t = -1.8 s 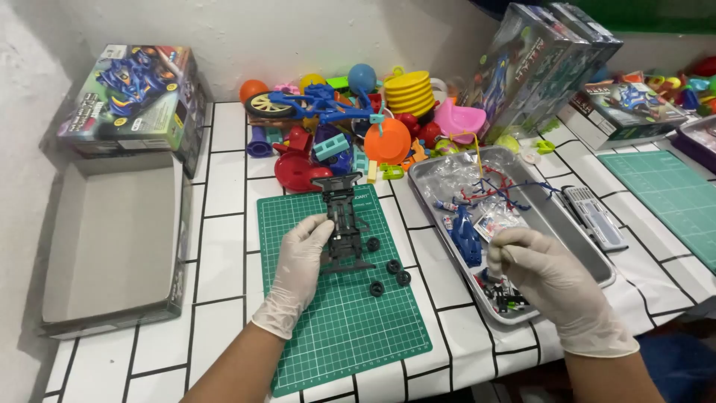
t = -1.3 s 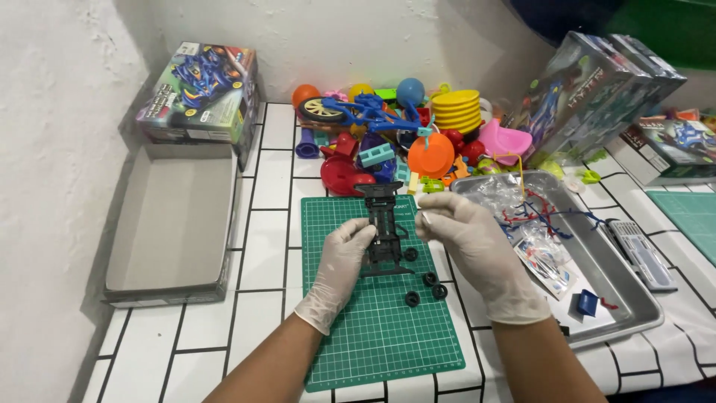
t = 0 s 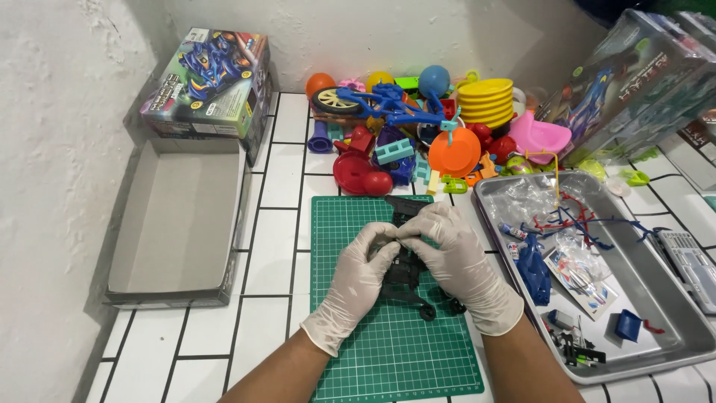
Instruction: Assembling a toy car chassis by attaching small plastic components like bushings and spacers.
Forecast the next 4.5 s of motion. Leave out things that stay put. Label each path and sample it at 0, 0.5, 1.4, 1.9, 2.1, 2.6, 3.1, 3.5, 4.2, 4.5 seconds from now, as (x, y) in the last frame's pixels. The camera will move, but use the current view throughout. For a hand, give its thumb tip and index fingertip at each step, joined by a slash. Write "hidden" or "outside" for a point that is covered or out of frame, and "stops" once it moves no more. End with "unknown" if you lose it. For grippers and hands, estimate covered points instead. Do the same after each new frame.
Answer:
black toy car chassis: (403, 255) (401, 255) (402, 248) (402, 249) (402, 249) (402, 250) (392, 256) (387, 257) (396, 260) (399, 261)
thin silver metal pin: (398, 240) (400, 239) (405, 222) (402, 221) (402, 221) hidden hidden hidden hidden hidden
left hand: (403, 242)/(402, 229) (398, 236)/(398, 232) (395, 244)/(384, 228) (397, 246)/(388, 220) (399, 246)/(389, 221) (398, 247)/(390, 222) (385, 235)/(385, 231) (378, 233)/(380, 230) (385, 239)/(388, 235) (392, 243)/(391, 233)
right hand: (403, 238)/(399, 233) (411, 238)/(391, 234) (410, 218)/(415, 219) (409, 219)/(412, 219) (409, 218)/(413, 218) (408, 220)/(412, 221) (400, 228)/(400, 230) (396, 231)/(393, 232) (378, 234)/(383, 224) (380, 233)/(387, 222)

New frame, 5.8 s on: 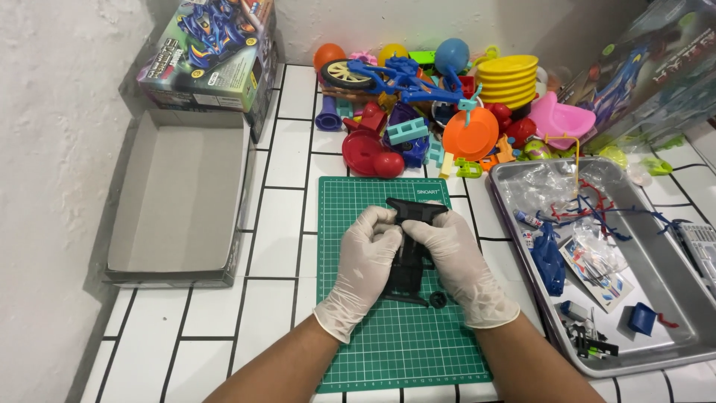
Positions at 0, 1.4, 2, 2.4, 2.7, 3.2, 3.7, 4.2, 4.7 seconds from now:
black toy car chassis: (408, 253) (402, 249) (395, 249) stops
small dark bushing: hidden hidden hidden hidden hidden hidden hidden (612, 319) (515, 255)
left hand: (397, 233)/(401, 224) (393, 223)/(393, 222) (384, 225)/(383, 224) (387, 221)/(385, 227) (387, 223)/(384, 232) (388, 226)/(387, 232) (388, 224)/(386, 232) (390, 225)/(389, 233) (390, 223)/(390, 223)
right hand: (392, 227)/(396, 219) (405, 213)/(404, 197) (450, 195)/(452, 175) (618, 179)/(607, 179) (659, 250)/(650, 242) (612, 328)/(579, 315) (618, 338)/(608, 339) (611, 316)/(608, 321) (519, 253)/(503, 237)

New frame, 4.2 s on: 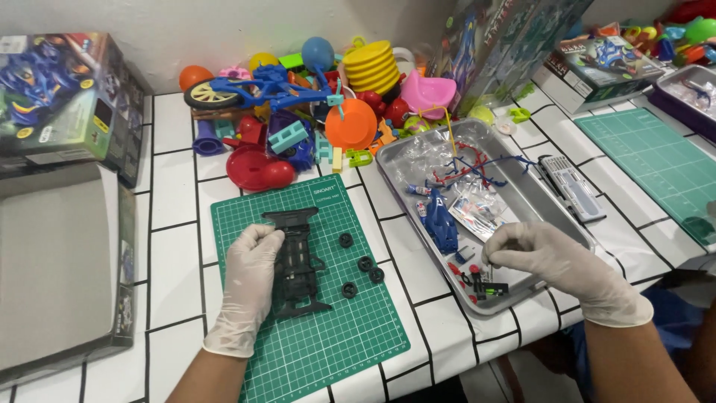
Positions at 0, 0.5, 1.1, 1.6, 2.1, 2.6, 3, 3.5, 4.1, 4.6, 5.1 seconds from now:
small dark bushing: (489, 260) (389, 230) (293, 203) (291, 217) (288, 218) (286, 219) (284, 221) hidden hidden hidden hidden
left hand: (281, 233)/(281, 241) (280, 231)/(282, 231) (281, 229)/(282, 232) (276, 225)/(276, 225) (276, 227)/(276, 227) (273, 225)/(273, 223) (273, 224)/(273, 223) (276, 223)/(274, 221) (293, 231)/(290, 231) (283, 225)/(282, 224) (280, 226)/(278, 228)
right hand: (488, 258)/(486, 262) (392, 227)/(376, 216) (296, 202)/(295, 192) (295, 216)/(293, 212) (293, 219)/(292, 216) (291, 219)/(288, 216) (288, 221)/(287, 218) (291, 218)/(294, 219) (311, 223)/(313, 224) (297, 222)/(308, 220) (292, 220)/(300, 221)

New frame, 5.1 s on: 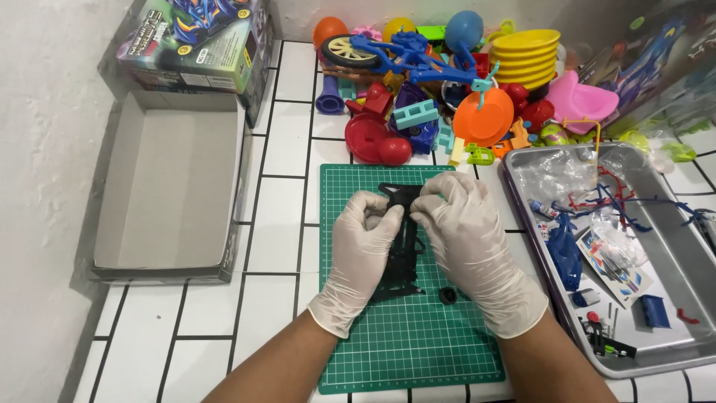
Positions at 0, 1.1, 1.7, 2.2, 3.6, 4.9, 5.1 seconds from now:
black toy car chassis: (402, 241) (402, 235) (406, 237) (408, 242) (408, 241) (409, 228) (410, 230)
right hand: (414, 209)/(421, 213) (421, 209)/(416, 202) (425, 209)/(425, 213) (419, 206)/(421, 211) (419, 201)/(420, 206) (435, 198)/(437, 169) (416, 218)/(417, 193)

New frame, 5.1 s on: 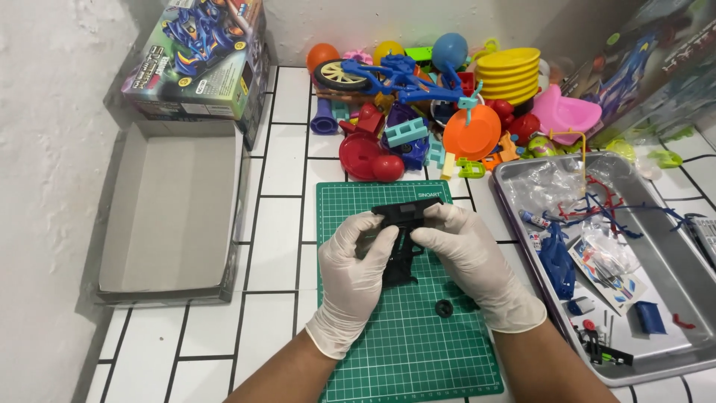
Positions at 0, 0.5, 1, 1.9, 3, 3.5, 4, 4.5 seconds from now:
black toy car chassis: (401, 245) (407, 245) (406, 250) (403, 245) (400, 262) (392, 265) (390, 259) (381, 268)
right hand: (405, 233)/(406, 209) (403, 238)/(404, 217) (406, 241)/(406, 219) (416, 225)/(414, 227) (412, 230)/(407, 226) (406, 233)/(402, 231) (399, 227)/(393, 225) (399, 236)/(392, 231)

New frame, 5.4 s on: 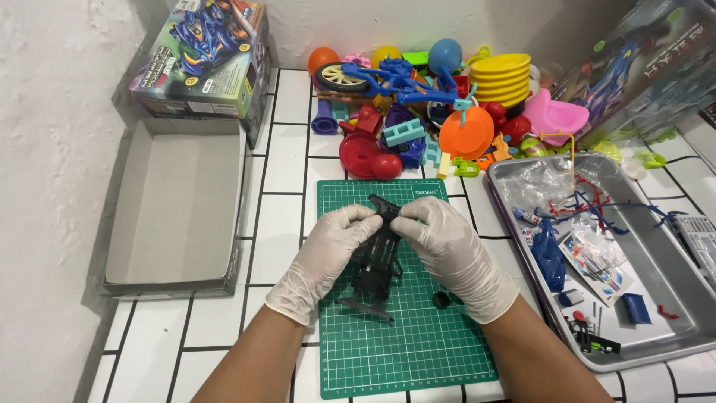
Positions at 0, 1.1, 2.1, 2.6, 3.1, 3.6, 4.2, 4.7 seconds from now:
black toy car chassis: (377, 257) (393, 243) (389, 258) stops
small dark bushing: hidden hidden hidden (419, 222) (424, 217) (405, 221) (398, 221) (395, 220)
right hand: (398, 224)/(389, 224) (396, 227)/(402, 217) (401, 226)/(398, 225) (421, 218)/(421, 217) (427, 215)/(422, 204) (408, 223)/(407, 215) (402, 222)/(401, 220) (399, 220)/(398, 221)

